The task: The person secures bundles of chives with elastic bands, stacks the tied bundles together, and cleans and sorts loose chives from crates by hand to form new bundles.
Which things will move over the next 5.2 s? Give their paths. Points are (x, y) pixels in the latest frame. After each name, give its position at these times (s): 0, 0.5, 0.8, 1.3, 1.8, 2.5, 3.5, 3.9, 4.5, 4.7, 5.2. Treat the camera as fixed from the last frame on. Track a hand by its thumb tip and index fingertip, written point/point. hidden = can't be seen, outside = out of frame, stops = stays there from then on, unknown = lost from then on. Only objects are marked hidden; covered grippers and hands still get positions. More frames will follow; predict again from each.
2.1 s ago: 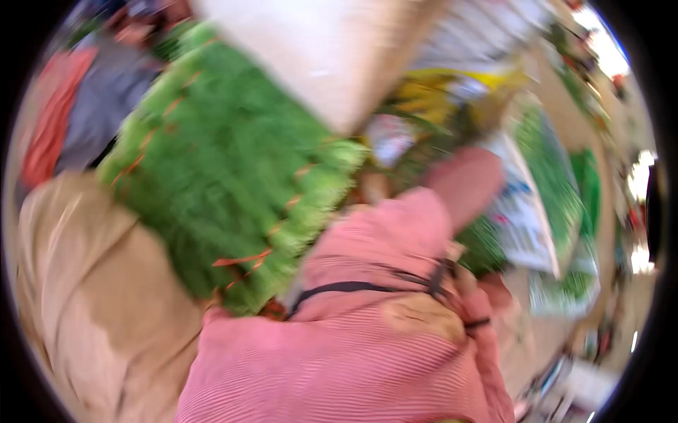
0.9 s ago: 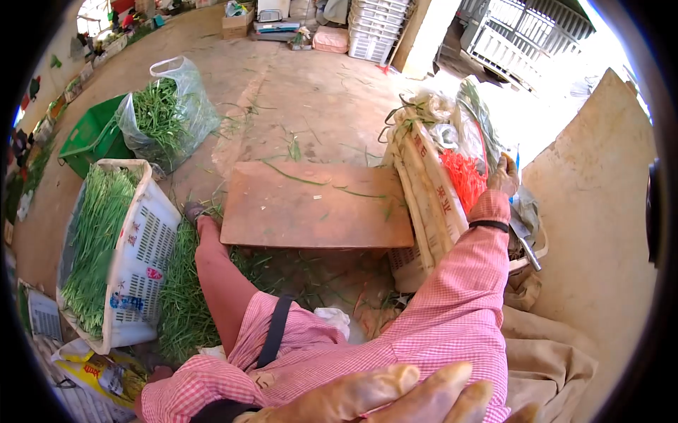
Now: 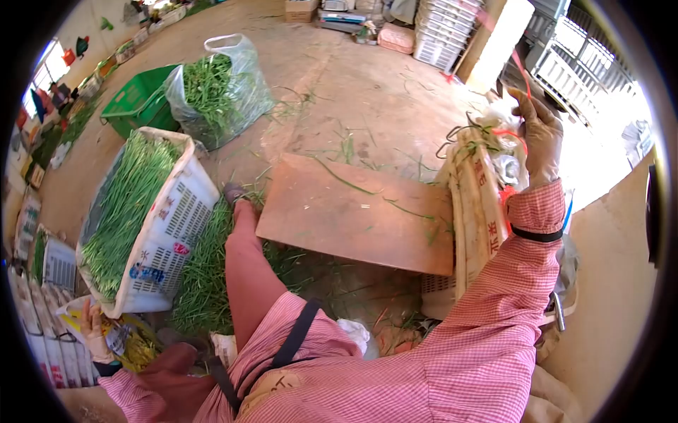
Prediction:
red tie string: (523, 79) (344, 201) (375, 201) (368, 202) (368, 202) (352, 196) (357, 210) stops
bunch of loose chives: hidden hidden hidden hidden hidden hidden (144, 222) (144, 222) (157, 206) (154, 194) (134, 186)
left hand: (95, 312)/(89, 297) (138, 350)/(129, 338) (143, 350)/(134, 338) (148, 345)/(140, 334) (159, 345)/(152, 333) (153, 335)/(146, 324) (122, 303)/(116, 289) (125, 246)/(122, 232) (161, 215)/(150, 192) (147, 207)/(143, 189) (141, 207)/(137, 193)
right hand: (521, 99)/(516, 98) (373, 210)/(368, 208) (419, 199)/(423, 194) (397, 193)/(399, 191) (378, 210)/(382, 210) (378, 209)/(381, 207) (185, 215)/(172, 202) (165, 207)/(164, 206) (204, 280)/(199, 274) (182, 274)/(178, 267) (135, 181)/(146, 155)

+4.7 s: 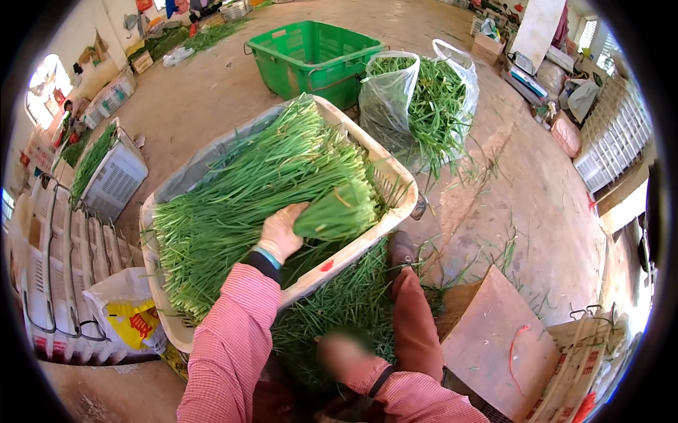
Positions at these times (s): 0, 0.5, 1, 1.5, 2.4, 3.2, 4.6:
bunch of loose chives: (318, 222) (298, 204) (307, 241) (248, 256) outside (162, 414) outside
left hand: (299, 235)/(303, 205) (291, 234)/(291, 207) (315, 278)/(305, 200) (260, 276)/(263, 235) outside (119, 417)/(120, 405) outside/(149, 422)
right hand: (322, 357)/(316, 342) (313, 210)/(353, 179) (323, 240)/(346, 210) (271, 290)/(311, 236) (274, 411)/(268, 391) (395, 413)/(368, 412) (324, 368)/(323, 369)

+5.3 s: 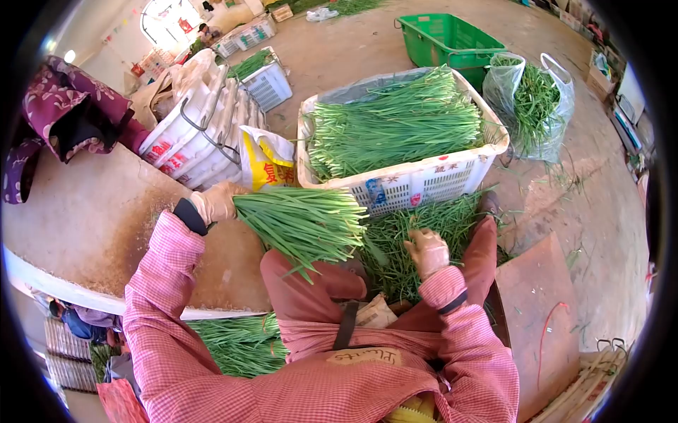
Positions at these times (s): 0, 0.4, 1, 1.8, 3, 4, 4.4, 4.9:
bunch of loose chives: (286, 219) (287, 231) (301, 269) (302, 310) (301, 314) (287, 324) stops
left hand: (246, 213)/(259, 204) (240, 227)/(258, 214) (258, 296)/(280, 277) (293, 355)/(294, 345) (279, 345)/(276, 331) (247, 330)/(262, 312) (241, 321)/(260, 304) (240, 333)/(255, 312)
right hand: (408, 237)/(413, 235) (407, 221)/(410, 223) (375, 224)/(379, 225) (386, 243)/(383, 242) (325, 286)/(319, 272) (358, 315)/(358, 303) (297, 319)/(291, 284) (371, 257)/(370, 264)

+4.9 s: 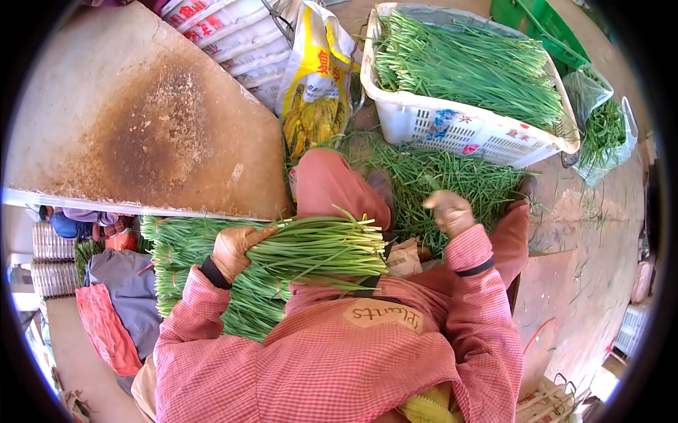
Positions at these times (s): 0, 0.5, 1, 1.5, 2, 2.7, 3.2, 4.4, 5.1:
bunch of loose chives: (304, 250) (302, 247) (303, 245) (302, 249) (298, 249) (294, 249) (314, 247) (316, 246) (321, 255)
left hand: (247, 252)/(274, 228) (248, 255)/(273, 229) (255, 252)/(272, 229) (253, 259)/(270, 234) (252, 248)/(268, 211) (252, 250)/(269, 215) (275, 308)/(288, 295) (301, 305)/(303, 290) (293, 300)/(295, 287)
right hand: (433, 197)/(429, 205) (373, 229)/(375, 217) (425, 212)/(436, 198) (425, 210)/(426, 207) (383, 207)/(373, 209) (343, 211)/(338, 204) (382, 213)/(382, 211) (439, 273)/(435, 296) (382, 204)/(379, 204)

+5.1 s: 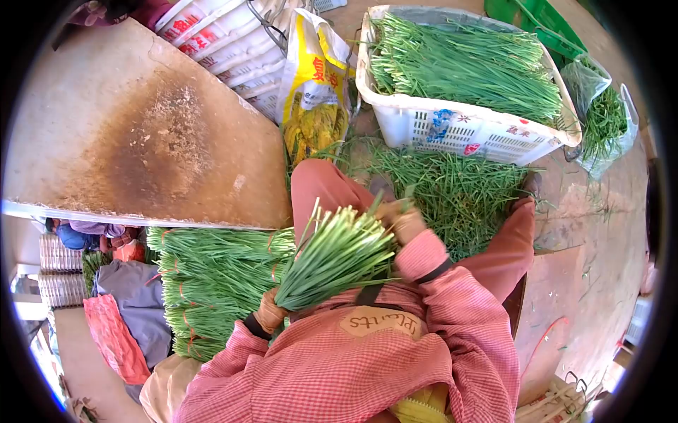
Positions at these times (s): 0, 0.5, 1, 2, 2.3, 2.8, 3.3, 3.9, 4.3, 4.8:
bunch of loose chives: (323, 262) (323, 252) (347, 93) (392, 254) (380, 257) (357, 247) (355, 255) (363, 257) stops
left hand: (297, 307)/(298, 295) (281, 285)/(287, 265) (280, 120)/(298, 105) (362, 293)/(384, 251) (362, 306)/(379, 278) (359, 290)/(363, 267) (356, 282)/(360, 264) (347, 268)/(364, 266) (336, 258)/(361, 257) (357, 297)/(369, 272)
right hand: (381, 209)/(378, 210) (386, 203)/(380, 200) (455, 228)/(470, 216) (445, 192)/(396, 191) (464, 152)/(448, 167) (430, 221)/(418, 232) (388, 223)/(384, 226) (373, 221)/(403, 179) (415, 180)/(412, 183) (409, 211)/(410, 209)

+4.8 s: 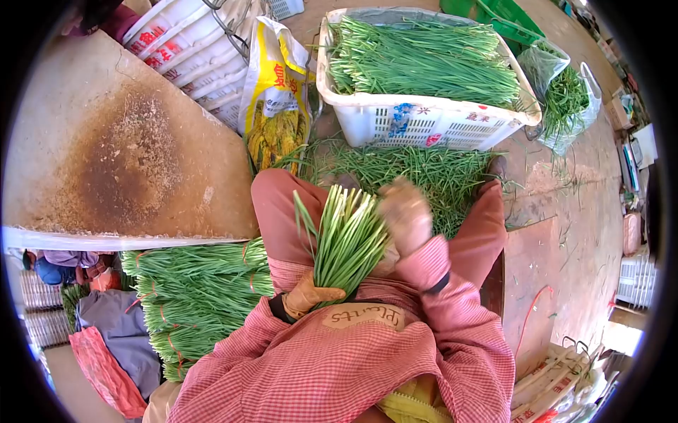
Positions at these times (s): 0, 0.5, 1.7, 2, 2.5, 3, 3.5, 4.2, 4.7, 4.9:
bunch of loose chives: (341, 252) (337, 248) (337, 250) (343, 254) (335, 252) (358, 254) (371, 264) hidden hidden hidden
left hand: (341, 291)/(349, 267) (341, 294)/(344, 267) (343, 296)/(344, 267) (345, 301)/(349, 267) (326, 295)/(339, 266) (334, 266)/(339, 223) (362, 280)/(386, 258) unknown
right hand: (380, 202)/(381, 200) (450, 184)/(444, 183) (369, 187)/(377, 189) (348, 222)/(346, 213) (440, 187)/(428, 183) (395, 200)/(357, 196) (491, 158)/(483, 167) (432, 257)/(429, 218) (478, 179)/(485, 155) (420, 209)/(403, 181)

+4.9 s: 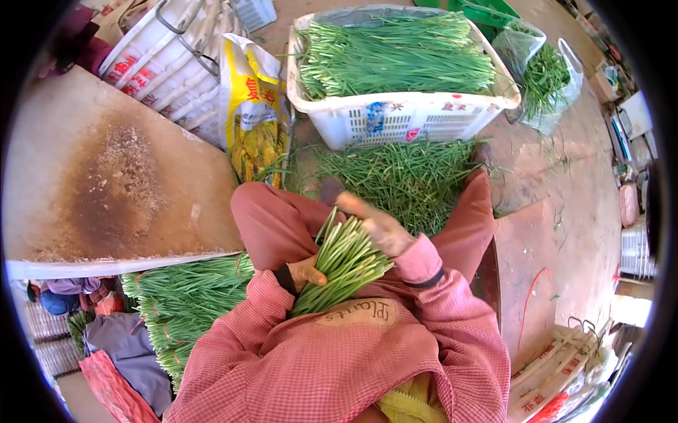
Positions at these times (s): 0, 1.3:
right hand: (390, 208)/(373, 181) (337, 217)/(345, 175)

